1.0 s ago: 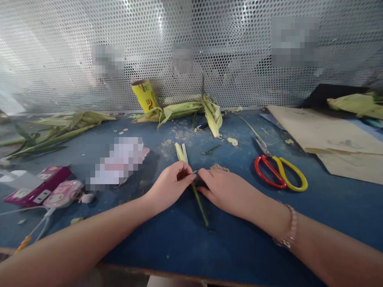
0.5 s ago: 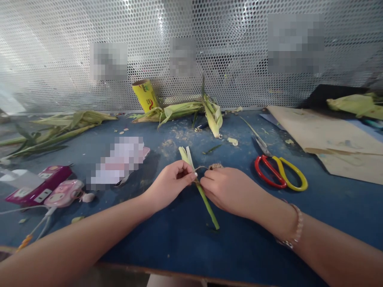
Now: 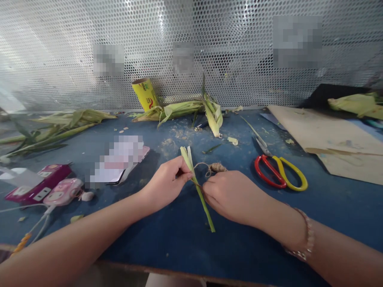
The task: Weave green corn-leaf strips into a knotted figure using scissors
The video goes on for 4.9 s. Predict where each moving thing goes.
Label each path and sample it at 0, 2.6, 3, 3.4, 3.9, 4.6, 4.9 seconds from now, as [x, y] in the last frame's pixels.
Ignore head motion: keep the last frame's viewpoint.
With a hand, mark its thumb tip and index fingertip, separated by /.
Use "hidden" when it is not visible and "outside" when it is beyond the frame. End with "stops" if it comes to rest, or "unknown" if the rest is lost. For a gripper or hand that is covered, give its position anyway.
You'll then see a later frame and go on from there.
bundle of green corn-leaf strips: [195, 180] [190, 163] [183, 151] [177, 148] [172, 146] [178, 147] [183, 151]
scissors with red and yellow handles: [273, 163] [273, 163] [273, 163] [266, 156] [255, 130] [220, 161] [222, 160]
left hand: [189, 173]/[187, 178] [183, 174]/[183, 172] [177, 157]/[178, 156] [175, 162]/[175, 152] [177, 158]/[172, 150] [174, 158]/[176, 150] [176, 158]/[177, 151]

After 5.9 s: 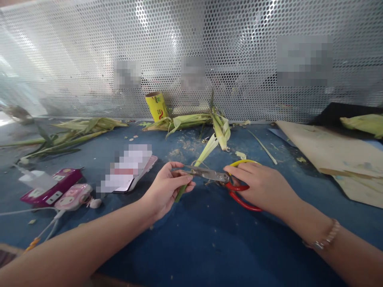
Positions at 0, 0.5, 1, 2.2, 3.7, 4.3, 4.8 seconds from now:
bundle of green corn-leaf strips: [196, 166] [198, 166] [197, 169] [201, 168] [186, 158] stops
scissors with red and yellow handles: [230, 181] [232, 182] [232, 187] [230, 188] [232, 190] [231, 187] [233, 187]
left hand: [192, 177]/[182, 166] [192, 177]/[183, 166] [191, 176]/[184, 168] [195, 180]/[187, 169] [177, 166]/[171, 164] stops
right hand: [234, 178]/[224, 170] [241, 180]/[226, 175] [238, 185]/[228, 185] [222, 190]/[225, 183] [225, 196]/[227, 184] [225, 192]/[229, 182] [225, 192]/[229, 182]

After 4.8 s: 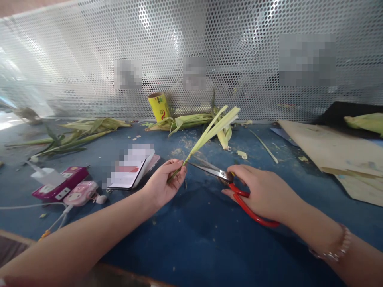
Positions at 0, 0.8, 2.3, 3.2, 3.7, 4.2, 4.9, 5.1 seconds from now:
bundle of green corn-leaf strips: [190, 155] [206, 179] [183, 156] [199, 164] [200, 164] [201, 168] stops
left hand: [181, 165]/[176, 162] [192, 176]/[194, 174] [194, 168]/[179, 162] [199, 175]/[187, 167] [198, 174]/[182, 171] [199, 177]/[184, 171] stops
right hand: [226, 189]/[230, 179] [224, 188]/[227, 180] [220, 189]/[222, 181] [221, 191]/[224, 172] [225, 187]/[226, 172] [228, 185]/[233, 182] [230, 194]/[230, 178] [229, 192]/[233, 181]

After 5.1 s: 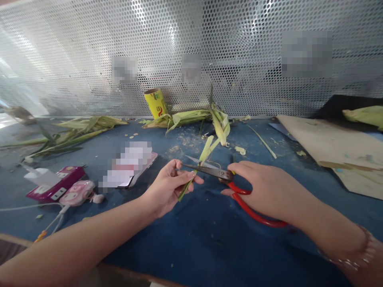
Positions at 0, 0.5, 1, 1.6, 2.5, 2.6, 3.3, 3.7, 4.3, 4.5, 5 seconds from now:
bundle of green corn-leaf strips: [199, 165] [199, 164] [181, 157] [181, 161] [194, 163] [196, 163] [195, 165] [193, 164] [199, 158] [208, 164] [217, 169]
scissors with red and yellow handles: [232, 180] [233, 180] [227, 182] [223, 184] [232, 178] [233, 178] [236, 178] [243, 165] [244, 184] [285, 196] [285, 196]
left hand: [197, 174]/[181, 167] [197, 174]/[181, 168] [199, 174]/[180, 168] [201, 176]/[183, 172] [197, 176]/[186, 165] [198, 177]/[187, 165] [197, 174]/[181, 168] [194, 173]/[181, 167] [193, 175]/[187, 168] [193, 179]/[192, 171] [207, 188]/[202, 177]
right hand: [226, 188]/[230, 178] [227, 191]/[231, 175] [218, 192]/[221, 178] [215, 197]/[217, 184] [226, 191]/[228, 175] [226, 191]/[228, 175] [232, 184]/[232, 169] [232, 173]/[240, 164] [239, 176]/[242, 170] [238, 156]/[233, 146] [228, 156]/[229, 160]

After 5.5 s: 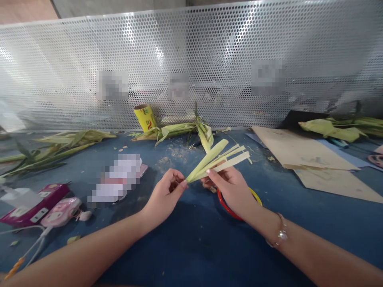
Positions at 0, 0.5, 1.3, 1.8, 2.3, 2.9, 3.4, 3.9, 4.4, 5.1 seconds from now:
bundle of green corn-leaf strips: [199, 174] [195, 173] [200, 181] [198, 184] [199, 180] [187, 179] [187, 184] [183, 186] [185, 188] [192, 190]
left hand: [186, 181]/[183, 182] [187, 180]/[184, 185] [192, 185]/[193, 193] [188, 182]/[193, 192] [192, 189]/[192, 189] [185, 178]/[185, 184] [188, 180]/[185, 189] [183, 177]/[181, 185] [187, 179]/[184, 188] [189, 186]/[187, 194]
right hand: [205, 169]/[204, 171] [206, 172]/[208, 175] [204, 172]/[202, 177] [203, 178]/[197, 173] [204, 174]/[206, 168] [197, 185]/[194, 184] [195, 190]/[192, 195] [191, 200]/[190, 206] [196, 198]/[196, 179] [197, 183]/[197, 186]

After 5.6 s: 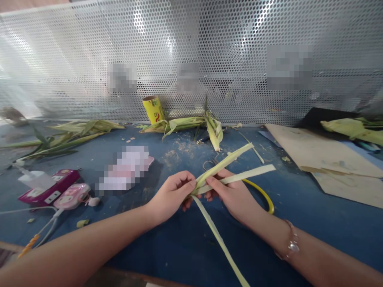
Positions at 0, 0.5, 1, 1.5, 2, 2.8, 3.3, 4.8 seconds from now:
bundle of green corn-leaf strips: [200, 186] [205, 184] [199, 186] [202, 184] [200, 181] [187, 188] [187, 179] [186, 175]
left hand: [198, 179]/[195, 188] [202, 188]/[199, 184] [200, 181]/[195, 188] [197, 181]/[198, 185] [198, 182]/[194, 185] [192, 172]/[190, 180] [191, 168]/[191, 175] [184, 171]/[185, 173]
right hand: [204, 176]/[205, 183] [204, 177]/[203, 178] [204, 180]/[200, 182] [203, 180]/[205, 186] [200, 180]/[203, 183] [194, 221]/[186, 209] [210, 172]/[209, 176] [187, 218]/[195, 165]

